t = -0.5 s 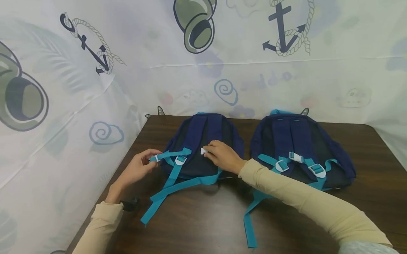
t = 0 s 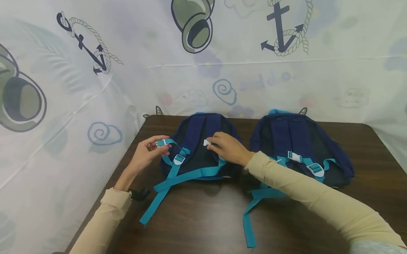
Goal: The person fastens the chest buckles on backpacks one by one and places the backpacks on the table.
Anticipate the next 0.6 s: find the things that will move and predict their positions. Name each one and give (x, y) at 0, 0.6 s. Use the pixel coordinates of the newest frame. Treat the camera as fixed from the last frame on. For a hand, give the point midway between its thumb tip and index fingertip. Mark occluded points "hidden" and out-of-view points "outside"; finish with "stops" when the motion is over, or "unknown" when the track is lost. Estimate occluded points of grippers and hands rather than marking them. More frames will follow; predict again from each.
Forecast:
teal chest strap with white pronged buckle half: (163, 143) (191, 139)
left hand: (163, 142) (188, 141)

